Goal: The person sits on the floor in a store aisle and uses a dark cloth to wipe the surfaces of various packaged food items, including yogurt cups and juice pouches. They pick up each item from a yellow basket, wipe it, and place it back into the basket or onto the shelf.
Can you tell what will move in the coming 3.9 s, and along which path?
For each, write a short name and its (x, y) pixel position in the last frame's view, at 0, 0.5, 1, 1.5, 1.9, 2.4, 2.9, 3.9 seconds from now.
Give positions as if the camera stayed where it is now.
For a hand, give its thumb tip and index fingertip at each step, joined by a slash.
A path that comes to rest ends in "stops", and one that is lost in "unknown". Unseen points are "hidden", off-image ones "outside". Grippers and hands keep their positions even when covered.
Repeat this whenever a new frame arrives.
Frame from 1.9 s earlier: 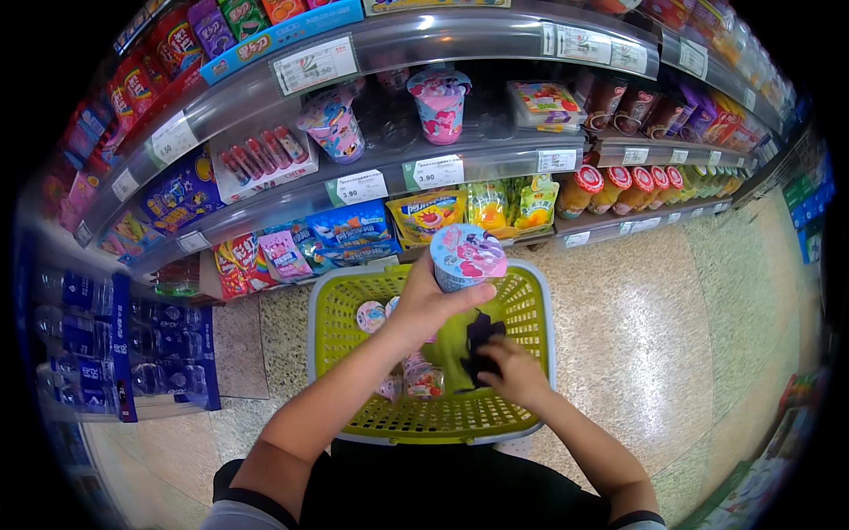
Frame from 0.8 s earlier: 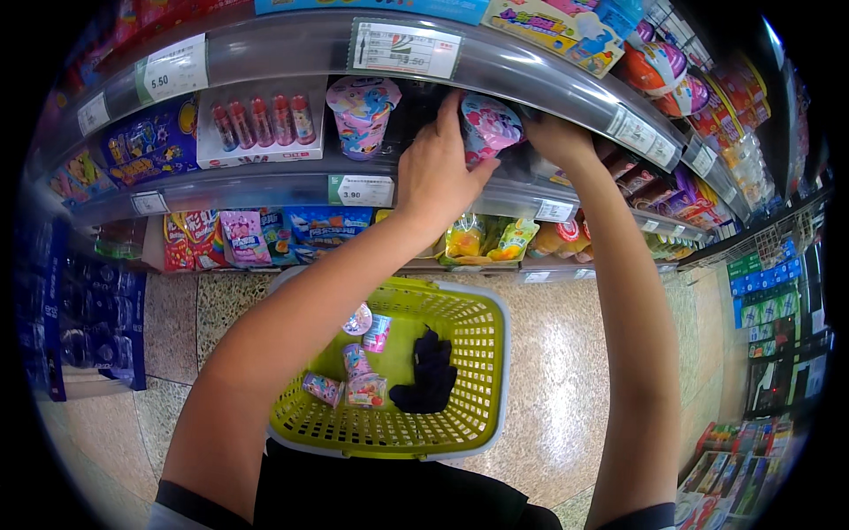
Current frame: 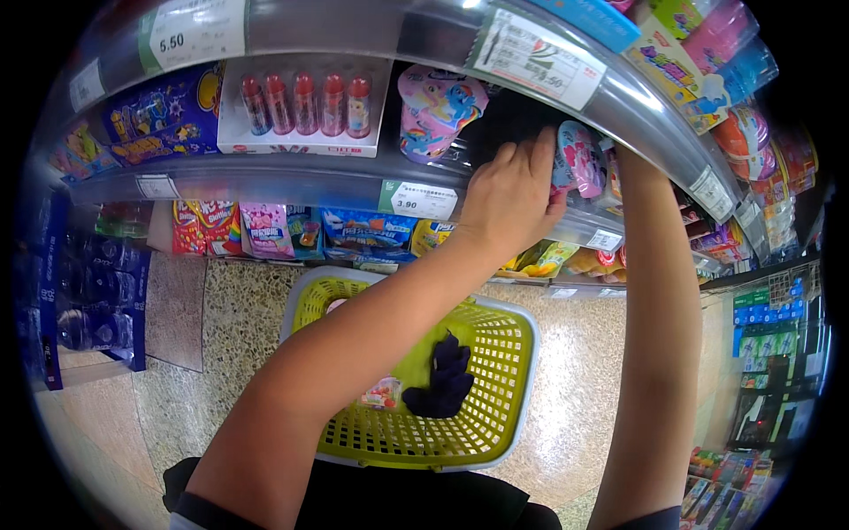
blue and pink pony cup: (577, 159) (577, 158) (570, 159) (555, 150) (585, 158) (594, 161) (579, 157) hidden
left hand: (557, 191)/(545, 127) (558, 191)/(545, 126) (560, 193)/(543, 126) (552, 191)/(537, 123) (544, 190)/(540, 137) (545, 197)/(532, 189) (536, 197)/(528, 185) (549, 199)/(542, 181)
right hand: (580, 86)/(585, 71) (585, 88)/(590, 77) (582, 89)/(588, 80) (584, 112)/(602, 100) (579, 147)/(623, 130) (596, 166)/(625, 142) (579, 166)/(611, 141) (615, 218)/(632, 208)

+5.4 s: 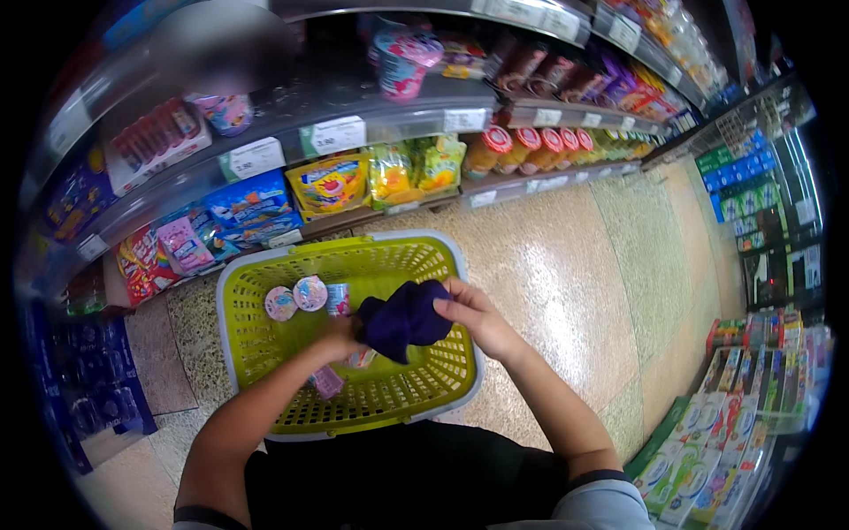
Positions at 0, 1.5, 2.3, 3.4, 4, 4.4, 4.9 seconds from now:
dark purple cloth: (402, 319) (379, 316) (383, 322) (383, 315) (380, 329) (352, 327) (412, 349)
clear box with fruit label: (359, 355) (350, 263) (494, 65) hidden hidden (470, 71) (470, 71)
lilac pink pony cup: (321, 332) (321, 332) (321, 332) (340, 360) (358, 344) (371, 323) (398, 282)
left hand: (368, 348)/(369, 329) (340, 244)/(370, 236) (363, 313)/(356, 252) (321, 365)/(331, 344) (358, 363)/(359, 322) (379, 337)/(375, 307) (416, 322)/(386, 262)
right hand: (433, 305)/(427, 308) (407, 333)/(388, 316) (510, 83)/(514, 69) (410, 337)/(395, 314) (401, 329)/(401, 317) (362, 339)/(375, 314) (429, 292)/(413, 280)

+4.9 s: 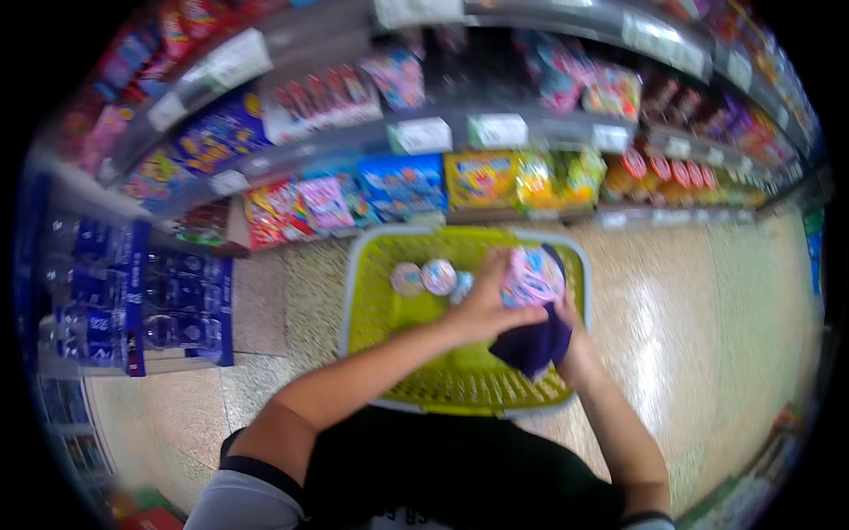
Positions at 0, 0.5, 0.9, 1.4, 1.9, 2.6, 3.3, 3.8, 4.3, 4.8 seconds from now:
dark purple cloth: (533, 338) (514, 330) (522, 335) (512, 343) (509, 344) (508, 345) (507, 345) (509, 344) (504, 348) (503, 350)
lilac pink pony cup: (531, 277) (479, 109) (493, 82) (423, 53) (421, 56) (419, 61) hidden hidden hidden hidden
left hand: (539, 316)/(522, 257) (479, 162)/(462, 81) (459, 108)/(494, 71) (429, 28)/(415, 15) (433, 31)/(419, 23) (418, 39)/(418, 29) (447, 29)/(429, 22) (472, 252)/(478, 231) (466, 309)/(474, 281) (485, 308)/(461, 291)
right hand: (554, 293)/(540, 281) (503, 342)/(515, 314) (512, 346)/(524, 322) (504, 359)/(510, 335) (504, 361)/(509, 337) (504, 362)/(509, 338) stops

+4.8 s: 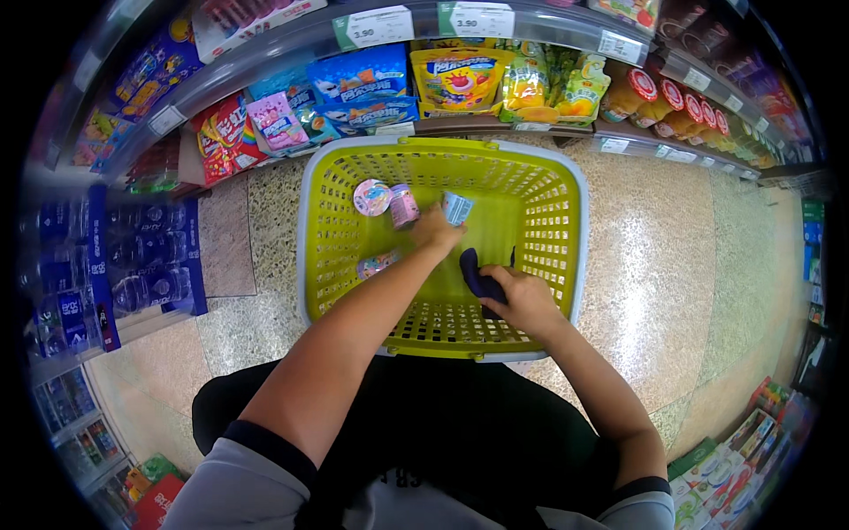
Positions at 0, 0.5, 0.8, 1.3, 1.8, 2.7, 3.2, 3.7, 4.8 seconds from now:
dark purple cloth: (483, 282) (511, 244) (509, 265) (517, 285) (498, 290) (509, 300) (512, 289) stops
blue and pink pony cup: (455, 211) (480, 238) (487, 256) (521, 237) (524, 271) (514, 266) (493, 270) (486, 278) (486, 277)
left hand: (465, 230)/(438, 211) (488, 266)/(489, 219) (491, 272)/(499, 233) (521, 266)/(519, 227) (424, 283)/(437, 253) (494, 295)/(501, 243) outside outside outside
right hand: (486, 300)/(488, 273) (510, 257)/(517, 232) (508, 252)/(524, 244) (506, 277)/(531, 228) (501, 300)/(516, 253) (496, 293)/(512, 254) (491, 297)/(502, 256) (488, 305)/(499, 261) (489, 304)/(500, 260)

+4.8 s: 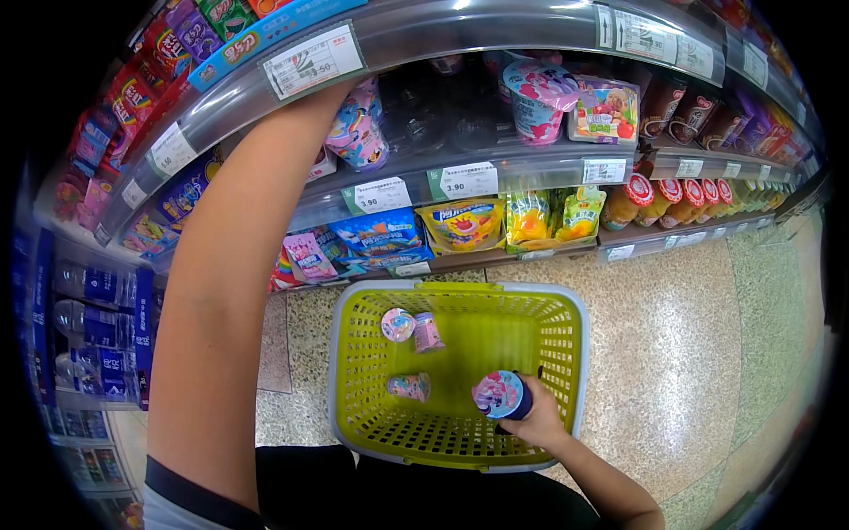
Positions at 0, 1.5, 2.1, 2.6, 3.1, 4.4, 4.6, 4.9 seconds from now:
dark purple cloth: (519, 405) (531, 372) (520, 391) (518, 392) (514, 393) (510, 400) stops
blue and pink pony cup: (501, 395) (488, 116) (494, 106) (497, 109) (482, 104) stops
left hand: (453, 57)/(452, 43) (509, 146)/(479, 78) (513, 126)/(504, 62) (502, 128)/(503, 60) (493, 9)/(468, 0) (515, 35)/(499, 30) (510, 31)/(494, 28) outside/(468, 6)
right hand: (501, 419)/(514, 380) (518, 373)/(541, 342) (512, 392)/(527, 368) (507, 393)/(521, 370) (504, 394)/(517, 371) (497, 403)/(509, 381) stops

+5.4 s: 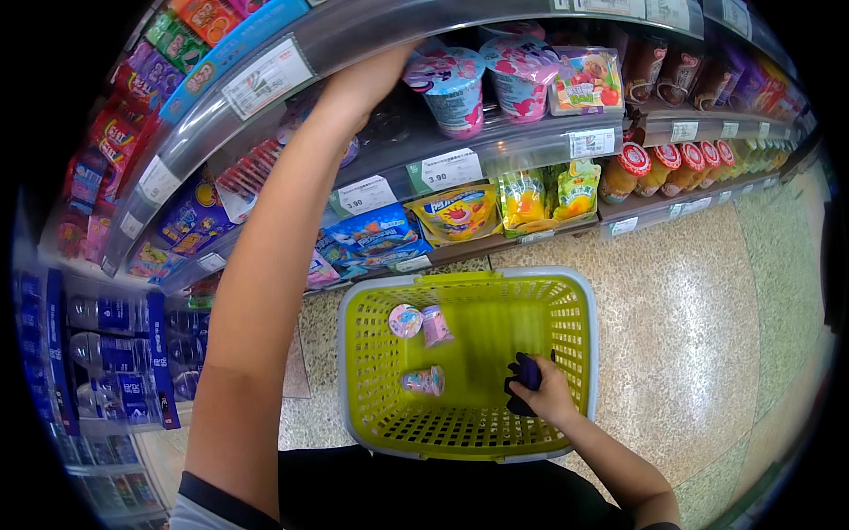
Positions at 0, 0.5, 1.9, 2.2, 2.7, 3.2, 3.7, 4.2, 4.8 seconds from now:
dark purple cloth: (523, 383) (521, 384) (339, 356) (330, 384) (316, 360) (377, 372) (412, 390) (396, 373) (399, 385)
lilac pink pony cup: (423, 380) (423, 380) (423, 380) (426, 381) (433, 382) (443, 384) (444, 414) (426, 386) (397, 406)
left hand: (410, 28)/(403, 29) (453, 33)/(447, 31) (295, 339)/(329, 329) (325, 403)/(355, 362) (300, 346)/(331, 336) (405, 425)/(401, 372) (396, 356)/(407, 342) (404, 370)/(419, 356) (402, 386)/(419, 370)
right hand: (514, 386)/(524, 362) (511, 387)/(521, 363) (354, 331)/(350, 305) (313, 345)/(308, 321) (436, 386)/(432, 361) (457, 356)/(427, 368) (440, 383)/(417, 398) (446, 363)/(450, 362) (422, 420)/(387, 379)

